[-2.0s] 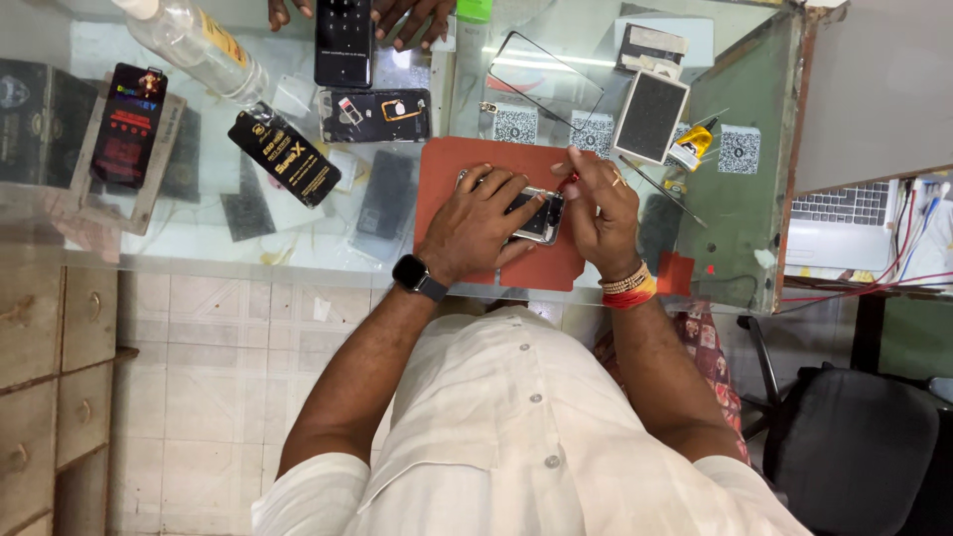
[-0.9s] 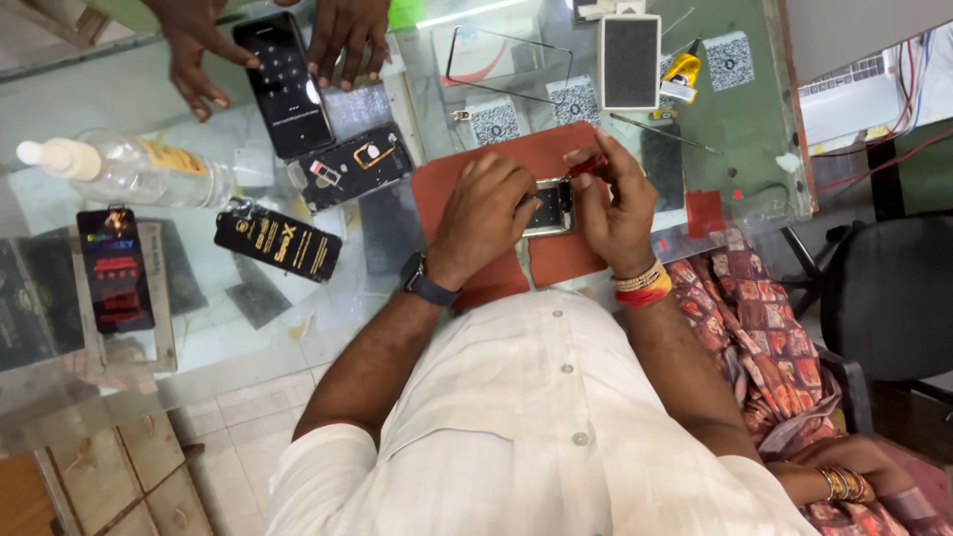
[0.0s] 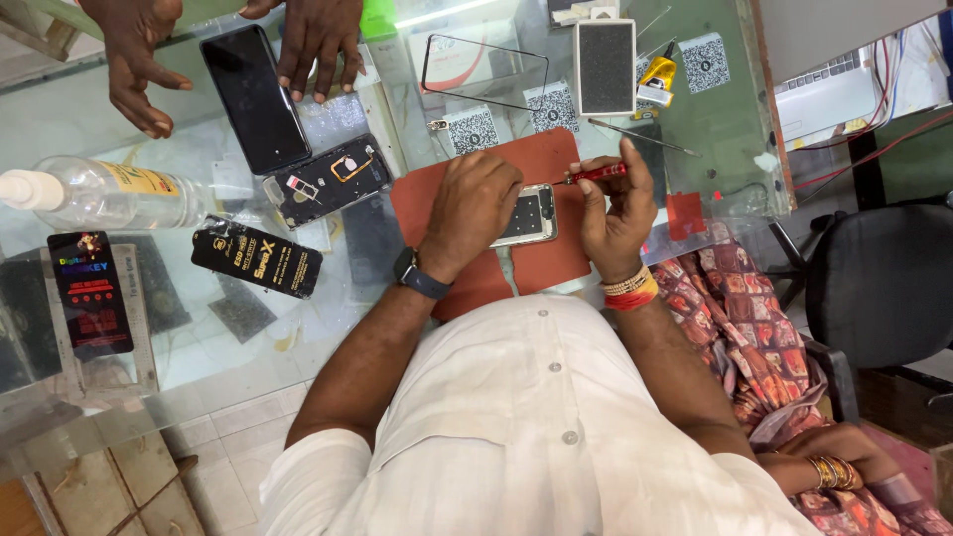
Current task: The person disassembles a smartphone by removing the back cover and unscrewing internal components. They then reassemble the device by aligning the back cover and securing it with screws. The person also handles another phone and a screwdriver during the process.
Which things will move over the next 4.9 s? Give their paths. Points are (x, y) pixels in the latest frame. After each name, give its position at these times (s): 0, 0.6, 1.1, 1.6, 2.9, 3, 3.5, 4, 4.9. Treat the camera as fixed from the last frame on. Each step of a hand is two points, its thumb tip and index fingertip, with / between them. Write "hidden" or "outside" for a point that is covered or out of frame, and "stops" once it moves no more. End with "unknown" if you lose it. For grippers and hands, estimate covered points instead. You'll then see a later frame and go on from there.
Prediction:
red precision screwdriver: (596, 173) (576, 183) (579, 179) (578, 180) (567, 180) (568, 173) (564, 178) (561, 181) (581, 172)
left hand: (519, 186)/(516, 185) (521, 202)/(517, 198) (519, 203)/(516, 199) (519, 202)/(515, 198) (514, 176)/(515, 178) (519, 174)/(519, 173) (530, 228)/(535, 197) (520, 216)/(534, 196) (530, 202)/(534, 182)
right hand: (585, 178)/(624, 139) (560, 186)/(583, 160) (564, 179)/(590, 149) (561, 179)/(588, 150) (571, 174)/(558, 152) (573, 170)/(564, 140) (576, 171)/(567, 143) (547, 193)/(559, 153) (579, 175)/(597, 137)

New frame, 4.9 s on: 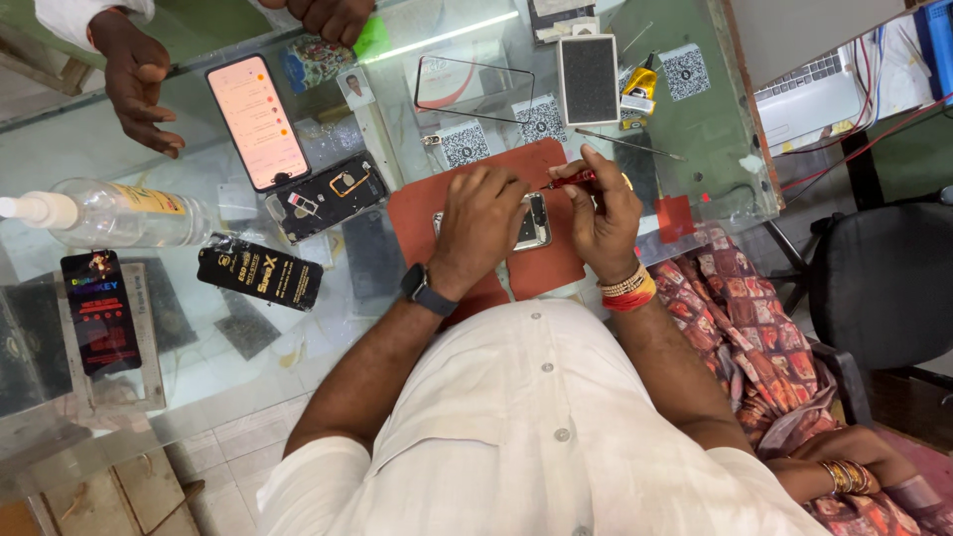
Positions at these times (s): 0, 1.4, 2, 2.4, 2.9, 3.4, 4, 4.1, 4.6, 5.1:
red precision screwdriver: (572, 179) (573, 211) (576, 210) (581, 208) (588, 213) (574, 215) (555, 213) (553, 211) (552, 207) hidden
left hand: (525, 211)/(527, 191) (530, 195)/(526, 189) (509, 174)/(522, 161) (511, 174)/(523, 158) (520, 250)/(523, 224) (519, 262)/(523, 226) (516, 261)/(523, 222) (512, 263)/(518, 224) (512, 261)/(522, 224) (501, 260)/(518, 224)
right hand: (570, 182)/(584, 144) (571, 212)/(583, 186) (573, 209)/(588, 178) (569, 212)/(601, 178) (578, 219)/(619, 185) (565, 219)/(598, 188) (542, 222)/(558, 197) (550, 214)/(555, 194) (545, 211)/(554, 190) (534, 232)/(520, 205)

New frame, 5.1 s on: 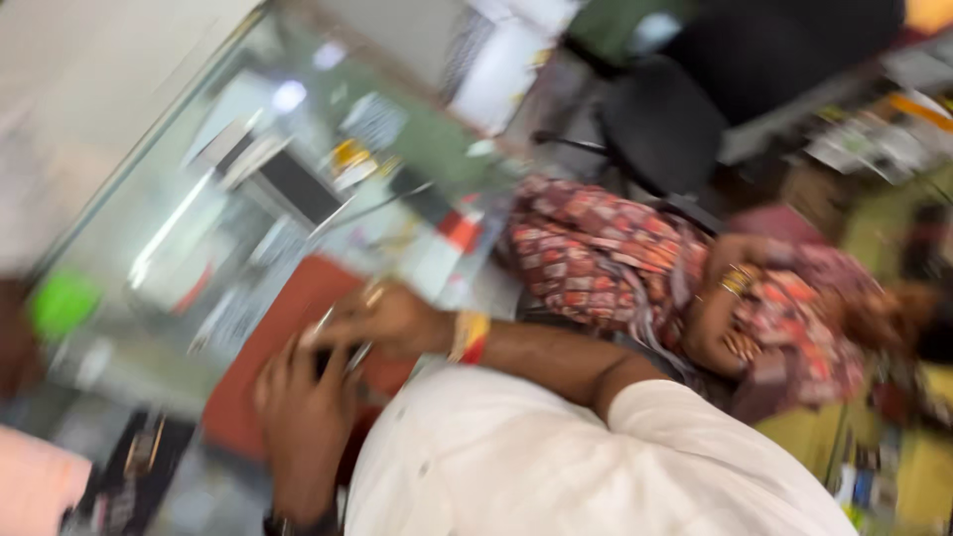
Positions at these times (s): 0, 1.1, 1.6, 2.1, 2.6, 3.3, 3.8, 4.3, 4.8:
right hand: (354, 339)/(314, 339) (331, 352)/(302, 346) (340, 340)/(301, 334) (338, 335)/(296, 334) (334, 337)/(302, 328) (338, 339)/(303, 323) (346, 333)/(308, 319) (348, 319)/(319, 311) (344, 318)/(318, 295)

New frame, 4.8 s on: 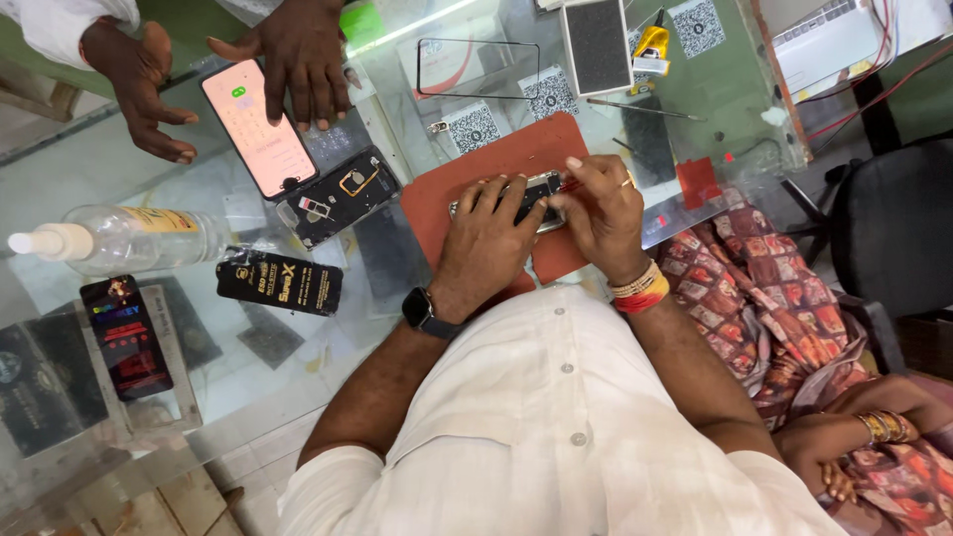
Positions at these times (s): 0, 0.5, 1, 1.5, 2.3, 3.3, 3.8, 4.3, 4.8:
red precision screwdriver: (570, 180) (602, 177) (601, 194) (596, 196) (590, 198) (566, 182) (573, 187) (577, 190) (580, 196)
left hand: (533, 234)/(540, 198) (549, 202)/(550, 192) (529, 170)/(537, 157) (514, 203)/(515, 192) (516, 224)/(513, 198) (533, 233)/(529, 210) (533, 230)/(529, 211) (535, 233)/(536, 203) (545, 237)/(549, 211)
right hand: (566, 190)/(576, 152) (591, 186)/(627, 142) (590, 199)/(619, 161) (587, 199)/(612, 162) (581, 200)/(601, 167) (574, 190)/(563, 165) (584, 181)/(571, 164) (577, 195)/(578, 165) (569, 207)/(585, 170)

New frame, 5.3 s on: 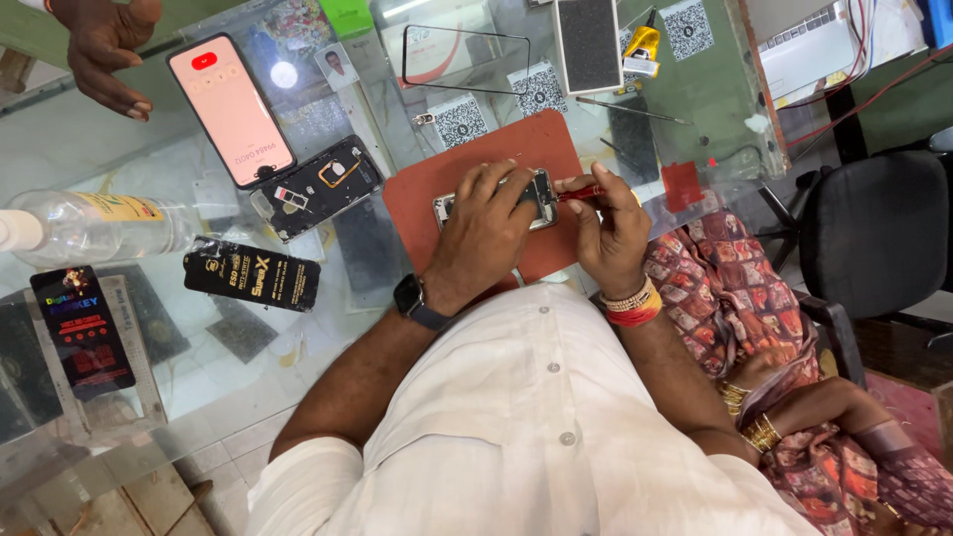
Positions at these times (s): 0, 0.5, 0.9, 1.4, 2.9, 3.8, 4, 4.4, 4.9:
red precision screwdriver: (579, 192) (591, 196) (584, 200) (572, 199) (566, 213) (565, 210) (570, 206) (567, 215) (572, 207)
left hand: (525, 219)/(526, 208) (518, 179)/(525, 171) (512, 177)/(528, 159) (525, 242)/(526, 207) (497, 230)/(492, 163) (431, 231)/(432, 214) (455, 265)/(452, 247) (454, 295)/(439, 279) (466, 311)/(468, 267)
right hand: (575, 198)/(594, 161) (585, 201)/(612, 164) (575, 202)/(596, 169) (571, 206)/(573, 178) (569, 215)/(570, 188) (567, 211)/(567, 181) (574, 207)/(574, 176) (563, 211)/(564, 186) (572, 210)/(578, 178)

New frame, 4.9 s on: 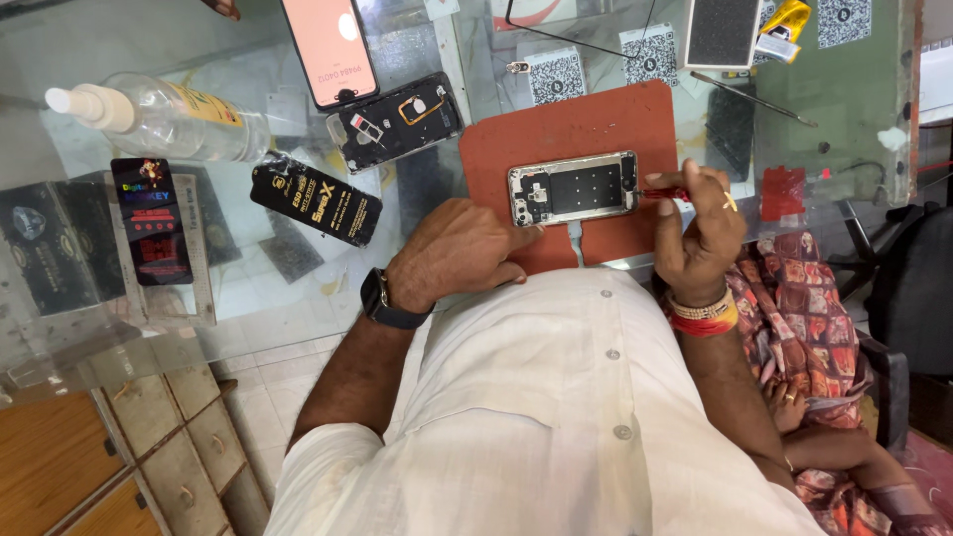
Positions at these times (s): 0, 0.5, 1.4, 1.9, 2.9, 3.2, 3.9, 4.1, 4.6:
left hand: (520, 279)/(531, 235) (521, 274)/(532, 225) (526, 259)/(546, 212) (551, 237)/(575, 195) (546, 218)/(566, 177) (525, 211)/(526, 153) (491, 188)/(460, 115) (487, 186)/(445, 105) (489, 180)/(434, 94)
right hand: (661, 197)/(683, 163) (652, 190)/(673, 168) (658, 193)/(674, 175) (657, 199)/(675, 172) (656, 191)/(679, 160) (653, 186)/(668, 158) (655, 189)/(687, 154) (661, 185)/(685, 152) (643, 190)/(681, 159)

